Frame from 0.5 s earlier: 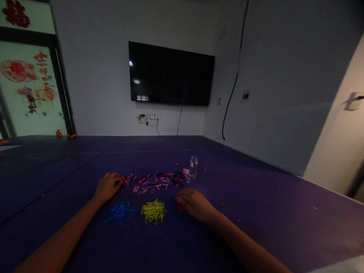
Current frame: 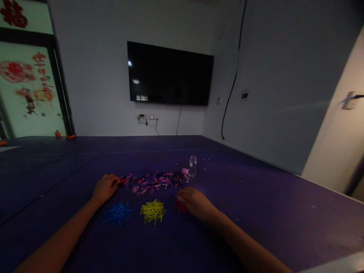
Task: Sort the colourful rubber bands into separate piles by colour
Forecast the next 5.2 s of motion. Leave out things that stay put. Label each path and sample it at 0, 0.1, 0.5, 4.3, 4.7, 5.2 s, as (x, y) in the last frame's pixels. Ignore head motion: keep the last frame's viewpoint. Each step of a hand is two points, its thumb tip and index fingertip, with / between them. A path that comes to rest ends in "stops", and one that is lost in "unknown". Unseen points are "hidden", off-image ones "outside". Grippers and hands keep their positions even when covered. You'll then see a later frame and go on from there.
red rubber band: hidden hidden hidden (116, 174) (157, 187) (166, 201)
right hand: (178, 198)/(175, 202) (178, 198)/(175, 202) (178, 198)/(176, 204) (180, 196)/(176, 197) (174, 204)/(167, 187) (171, 206)/(164, 205)

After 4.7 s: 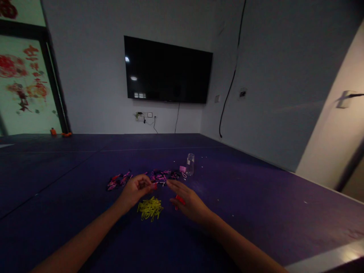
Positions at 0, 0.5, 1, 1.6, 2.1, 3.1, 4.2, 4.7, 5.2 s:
red rubber band: (154, 185) (163, 199) hidden hidden hidden hidden hidden hidden hidden
red rubber band: hidden hidden hidden hidden hidden hidden (129, 171) (168, 193) hidden
left hand: (155, 187)/(149, 186) (169, 201)/(161, 199) (131, 167)/(129, 168) unknown
right hand: (171, 201)/(164, 185) (168, 203)/(161, 202) (180, 193)/(176, 196) (182, 189)/(182, 197) (178, 191)/(180, 200) (178, 192)/(179, 200) (179, 191)/(174, 189) (171, 202)/(163, 195) (180, 190)/(176, 192)

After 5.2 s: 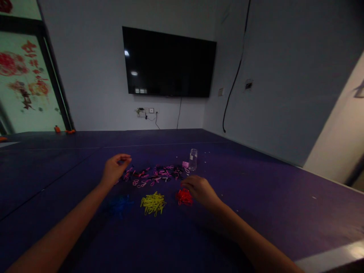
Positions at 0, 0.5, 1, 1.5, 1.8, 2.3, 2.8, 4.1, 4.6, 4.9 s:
left hand: (131, 162)/(131, 161) (109, 177)/(109, 180) (111, 179)/(110, 179) unknown
right hand: (183, 185)/(179, 187) (186, 190)/(180, 193) (183, 189)/(182, 194) (183, 186)/(181, 190) (183, 187)/(181, 191) (183, 187)/(182, 191) (183, 187)/(182, 192) stops

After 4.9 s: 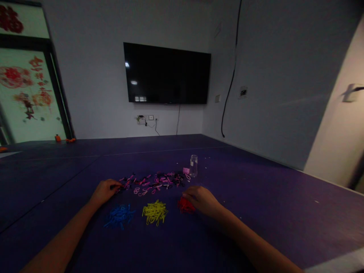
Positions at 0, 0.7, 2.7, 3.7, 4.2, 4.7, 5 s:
red rubber band: hidden hidden (154, 181) (172, 203) hidden hidden hidden
left hand: (118, 188)/(123, 188) (117, 183)/(120, 183) (153, 183)/(154, 180) unknown
right hand: (183, 195)/(185, 201) (183, 195)/(184, 202) (181, 197)/(173, 193) (177, 201)/(172, 204) (190, 195)/(186, 198) (187, 192)/(185, 197) (187, 192)/(186, 197)

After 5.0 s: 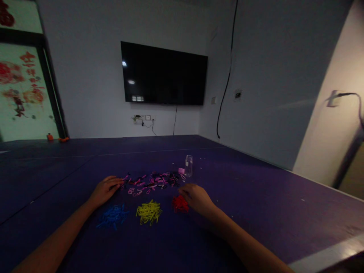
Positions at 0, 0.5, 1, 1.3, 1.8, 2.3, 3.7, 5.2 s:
red rubber band: hidden hidden hidden hidden hidden hidden (129, 183) (168, 195)
left hand: (120, 185)/(123, 184) (120, 187)/(125, 187) (118, 185)/(121, 187) (118, 185)/(121, 186) (120, 186)/(124, 186) (125, 180)/(127, 182) (128, 183)/(132, 184) unknown
right hand: (182, 192)/(180, 197) (181, 192)/(180, 197) (181, 192)/(180, 197) (181, 192)/(179, 197) (181, 192)/(180, 197) (180, 193)/(180, 199) (179, 194)/(180, 200) (175, 197)/(167, 199)

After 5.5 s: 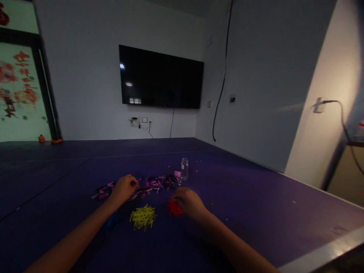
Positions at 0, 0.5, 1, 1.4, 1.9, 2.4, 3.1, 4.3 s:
left hand: (137, 185)/(139, 187) (124, 190)/(128, 190) (126, 190)/(130, 189) (123, 190)/(126, 190) (127, 189)/(131, 191) (127, 189)/(129, 191) (137, 179)/(139, 183) (146, 191)/(154, 186)
right hand: (174, 200)/(170, 202) (176, 192)/(178, 200) (176, 193)/(176, 199) (170, 212)/(165, 210) (171, 202)/(167, 200) (171, 201)/(167, 201) (172, 200)/(166, 195) (177, 201)/(175, 204)

